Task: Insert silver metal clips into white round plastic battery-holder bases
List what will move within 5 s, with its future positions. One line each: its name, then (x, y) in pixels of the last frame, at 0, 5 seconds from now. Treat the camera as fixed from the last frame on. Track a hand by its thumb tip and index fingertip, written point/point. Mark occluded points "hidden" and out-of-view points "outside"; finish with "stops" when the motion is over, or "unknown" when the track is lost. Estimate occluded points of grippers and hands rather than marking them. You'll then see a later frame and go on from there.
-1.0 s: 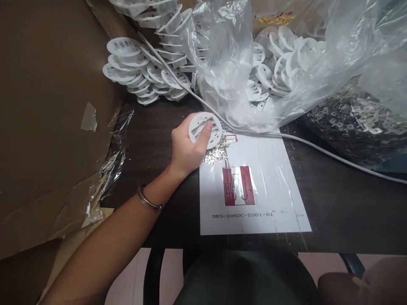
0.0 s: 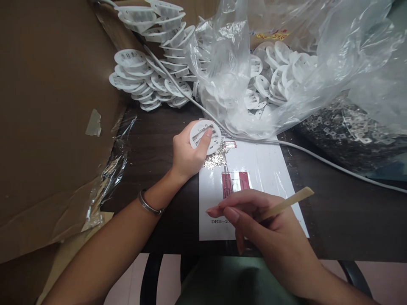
thin wooden stick: (280, 208) (273, 196)
right hand: (223, 210)/(217, 210) (244, 208)/(238, 223)

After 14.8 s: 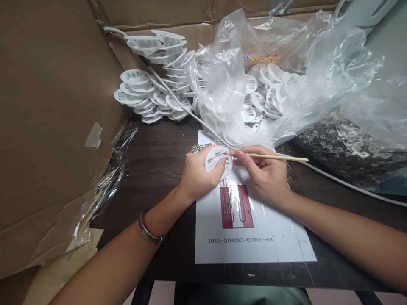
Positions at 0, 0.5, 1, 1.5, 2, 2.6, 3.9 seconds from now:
white round plastic battery-holder base: (219, 162) (221, 163) (222, 164) (223, 163) (221, 163) (221, 163) (237, 158)
thin wooden stick: (267, 157) (266, 154) (266, 153) (266, 152) (263, 154) (265, 155) (280, 162)
left hand: (226, 160)/(229, 154) (225, 160)/(227, 155) (224, 163)/(230, 157) (226, 162)/(230, 157) (225, 160)/(230, 160) (225, 160)/(228, 155) (239, 165)/(235, 151)
right hand: (237, 155)/(236, 155) (237, 153)/(235, 157) (235, 154)/(233, 159) (237, 151)/(234, 157) (233, 155)/(233, 161) (234, 156)/(234, 160) (249, 145)/(242, 159)

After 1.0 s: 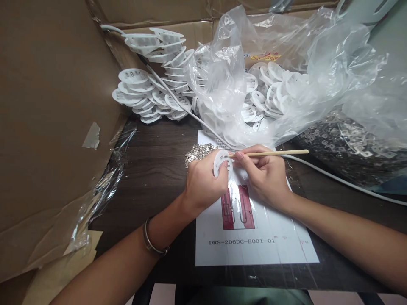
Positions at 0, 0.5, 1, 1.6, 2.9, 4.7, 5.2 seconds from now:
white round plastic battery-holder base: (223, 164) (223, 163) (221, 163) (222, 163) (237, 158) (226, 155) (206, 158)
thin wooden stick: (267, 153) (267, 152) (264, 154) (266, 155) (282, 162) hidden (353, 229)
left hand: (225, 163)/(231, 157) (226, 162)/(230, 158) (225, 160)/(230, 160) (225, 160)/(228, 155) (240, 165)/(235, 151) (225, 147)/(221, 140) (199, 133)/(214, 143)
right hand: (235, 154)/(233, 160) (237, 151)/(234, 157) (233, 155)/(233, 161) (235, 156)/(235, 160) (250, 145)/(243, 159) unknown

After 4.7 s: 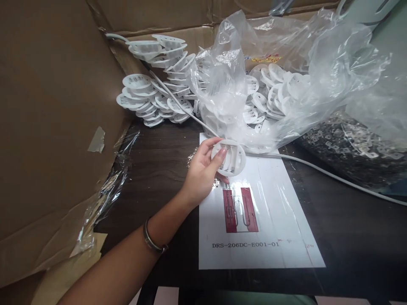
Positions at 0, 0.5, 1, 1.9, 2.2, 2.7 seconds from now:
white round plastic battery-holder base: (228, 158) (209, 161) (227, 164) (217, 153) (221, 155) (224, 158)
thin wooden stick: hidden (358, 234) (271, 197) (239, 169) (234, 171) (233, 171)
left hand: (228, 150)/(223, 143) (202, 137)/(216, 146) (230, 174)/(233, 138) (237, 170)/(214, 140) (233, 170)/(223, 136) (234, 175)/(228, 142)

